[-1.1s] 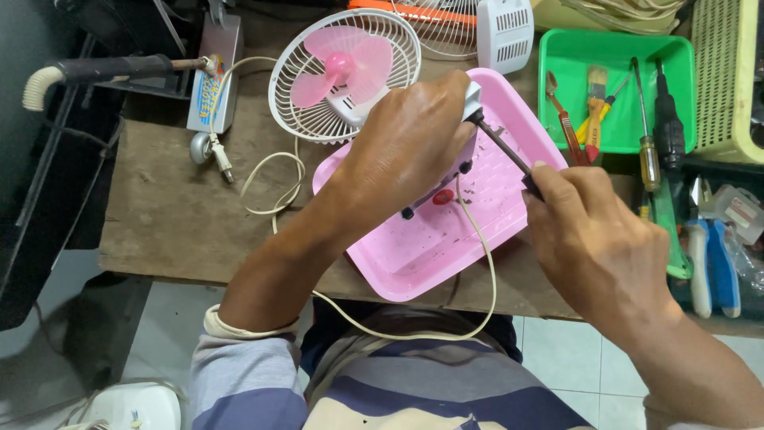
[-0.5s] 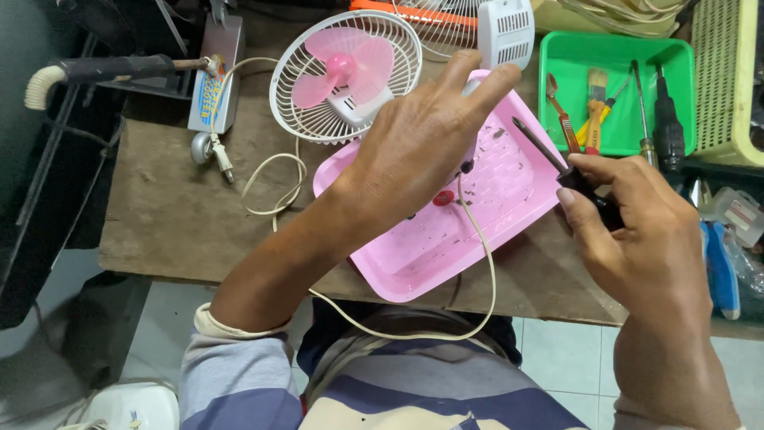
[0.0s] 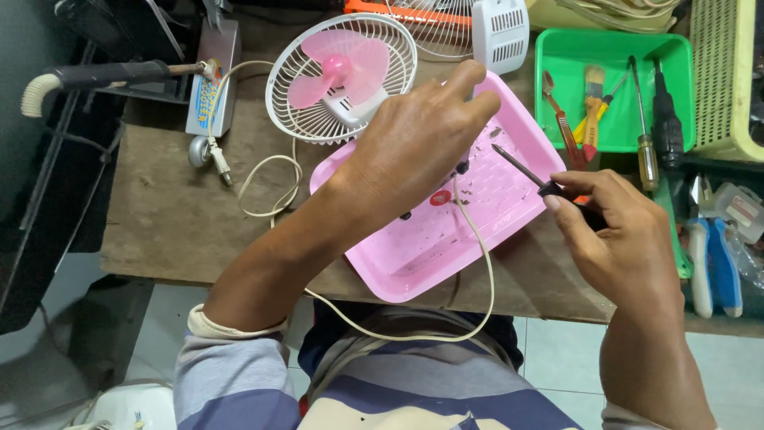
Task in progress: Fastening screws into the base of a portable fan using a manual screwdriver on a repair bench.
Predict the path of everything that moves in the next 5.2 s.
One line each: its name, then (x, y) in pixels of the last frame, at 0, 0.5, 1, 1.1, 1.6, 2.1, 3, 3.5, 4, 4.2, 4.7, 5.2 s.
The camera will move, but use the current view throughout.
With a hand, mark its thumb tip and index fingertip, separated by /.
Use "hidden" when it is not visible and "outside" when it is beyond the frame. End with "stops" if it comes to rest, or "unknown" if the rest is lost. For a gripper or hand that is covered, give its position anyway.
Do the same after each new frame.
black-handled screwdriver: (548, 188) (540, 190) (543, 191) (546, 191) (539, 174) (538, 171) (533, 172) (525, 176) (513, 162) (525, 177) stops
left hand: (456, 124)/(468, 118) (452, 125)/(468, 116) (453, 123)/(472, 111) (450, 122)/(474, 111) (450, 125)/(472, 110) (449, 126)/(470, 116) (439, 127)/(472, 104) (435, 122)/(461, 105) (442, 122)/(463, 100) (439, 128)/(468, 90) (443, 124)/(464, 94) (442, 123)/(460, 99)
right hand: (551, 200)/(553, 179) (543, 201)/(545, 183) (547, 202)/(553, 186) (551, 205)/(556, 185) (543, 184)/(552, 166) (540, 183)/(550, 163) (539, 188)/(549, 166) (527, 193)/(540, 171) (542, 184)/(524, 163) (524, 197)/(524, 162) (518, 185)/(533, 176) (528, 187)/(533, 169)

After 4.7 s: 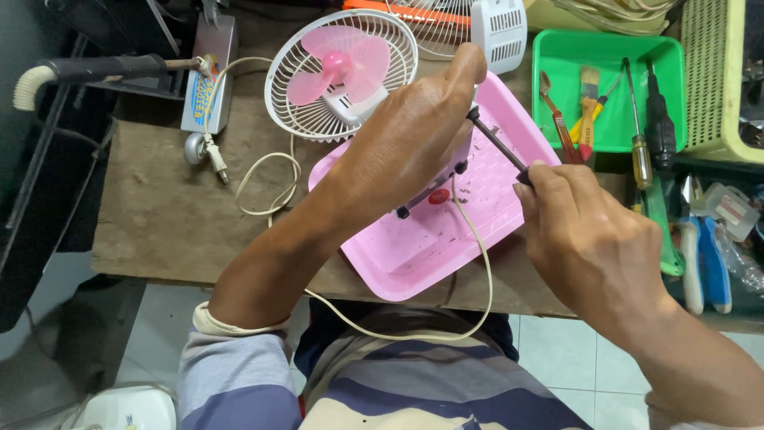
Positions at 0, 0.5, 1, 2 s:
black-handled screwdriver: (524, 173) (525, 175) (539, 181) (558, 197)
left hand: (447, 120)/(469, 90) (446, 120)/(465, 95) (444, 127)/(468, 99) (441, 132)/(461, 130)
right hand: (521, 182)/(536, 173) (530, 184)/(535, 167) (546, 197)/(549, 166) (558, 213)/(563, 187)

